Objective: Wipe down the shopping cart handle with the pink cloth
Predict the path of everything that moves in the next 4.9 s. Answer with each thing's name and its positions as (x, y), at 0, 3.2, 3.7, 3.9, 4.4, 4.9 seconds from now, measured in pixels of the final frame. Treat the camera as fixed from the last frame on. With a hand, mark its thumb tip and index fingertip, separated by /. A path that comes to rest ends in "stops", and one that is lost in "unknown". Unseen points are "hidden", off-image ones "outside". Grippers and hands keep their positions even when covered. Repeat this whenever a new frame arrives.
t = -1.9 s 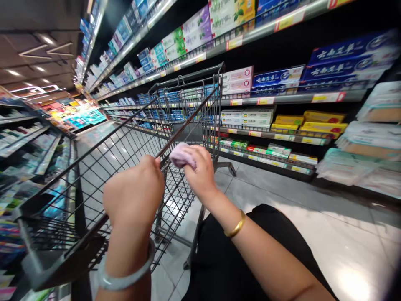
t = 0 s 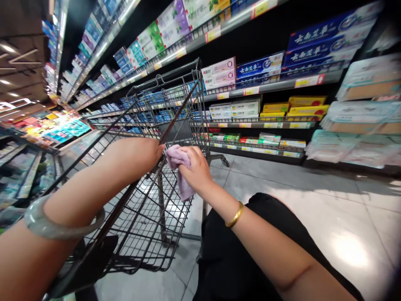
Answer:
pink cloth: (180, 166) (182, 166) (182, 168) (181, 168) (194, 172) (197, 175)
gray wire shopping cart: (144, 167) (140, 164) stops
left hand: (163, 148)/(151, 154) (175, 145)/(170, 138) (175, 145)/(171, 137) (175, 145)/(171, 137) (179, 136)/(172, 117) (183, 142)/(175, 130)
right hand: (184, 165)/(178, 153) (186, 170)/(180, 160) (186, 171)/(179, 160) (185, 172)/(178, 159) (196, 171)/(187, 156) (198, 173)/(191, 165)

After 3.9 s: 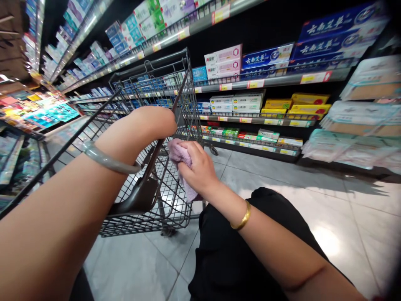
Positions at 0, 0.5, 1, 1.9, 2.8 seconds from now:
pink cloth: (180, 159) (193, 164) (196, 167) hidden hidden
left hand: (175, 134)/(170, 126) (179, 125)/(172, 104) (184, 132)/(175, 119) (184, 133)/(175, 122) (185, 131)/(176, 122)
right hand: (185, 163)/(178, 149) (195, 163)/(187, 147) (197, 165)/(190, 157) unknown

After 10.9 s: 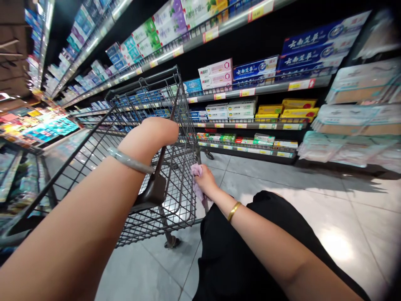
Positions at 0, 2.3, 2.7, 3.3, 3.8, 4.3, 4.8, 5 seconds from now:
pink cloth: (197, 177) (202, 182) (200, 169) (203, 152) (206, 136) (228, 133) (235, 140) (242, 131)
gray wire shopping cart: hidden hidden hidden (150, 155) (151, 154) (160, 149) (167, 143) (168, 142)
right hand: (196, 176)/(195, 170) (195, 174)/(196, 168) (195, 164)/(195, 155) (201, 151)/(199, 143) (201, 135)/(198, 125) (221, 125)/(218, 119) (229, 125)/(227, 121) (237, 121)/(235, 115)

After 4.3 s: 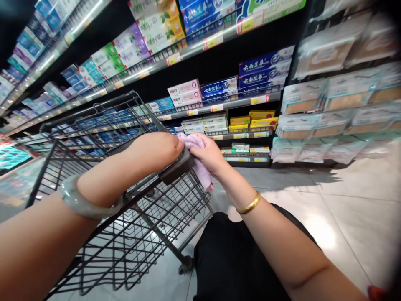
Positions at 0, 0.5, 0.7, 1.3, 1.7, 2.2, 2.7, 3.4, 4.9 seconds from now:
pink cloth: (197, 156) (207, 162) (211, 153) (211, 162) (212, 158) (212, 160) (213, 160) (215, 164) (216, 164)
gray wire shopping cart: (119, 188) (126, 181) (128, 179) (133, 173) (134, 172) stops
left hand: (181, 143)/(172, 150) (194, 140)/(183, 139) (201, 140)/(190, 133) (199, 140)/(193, 138) (202, 135)/(194, 134) (204, 130)/(197, 129) (205, 129)/(197, 129) (204, 130)/(197, 129) (203, 133)/(197, 131)
right hand: (189, 150)/(186, 143) (198, 148)/(196, 143) (204, 144)/(202, 138) (208, 153)/(206, 146) (209, 153)/(210, 143) (211, 153)/(211, 142) (212, 153)/(212, 143) (214, 157)/(212, 149) (217, 151)/(217, 144)

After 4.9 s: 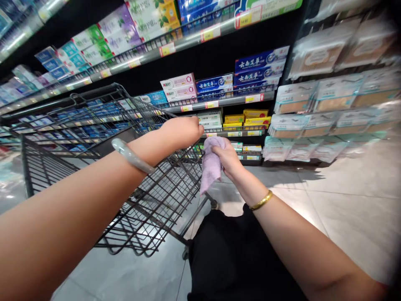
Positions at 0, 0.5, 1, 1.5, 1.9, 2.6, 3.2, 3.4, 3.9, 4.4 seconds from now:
pink cloth: (211, 162) (207, 172) (209, 157) (210, 159) (208, 151) (204, 154) (200, 149) (201, 148) (205, 146) (208, 151)
right hand: (211, 149)/(211, 142) (206, 171)/(205, 153) (208, 162)/(208, 147) (211, 162)/(210, 150) (206, 153)/(209, 136) (207, 155)/(209, 139) (197, 155)/(209, 133) (186, 159)/(208, 131) (203, 146)/(210, 133) (204, 149)/(209, 135)

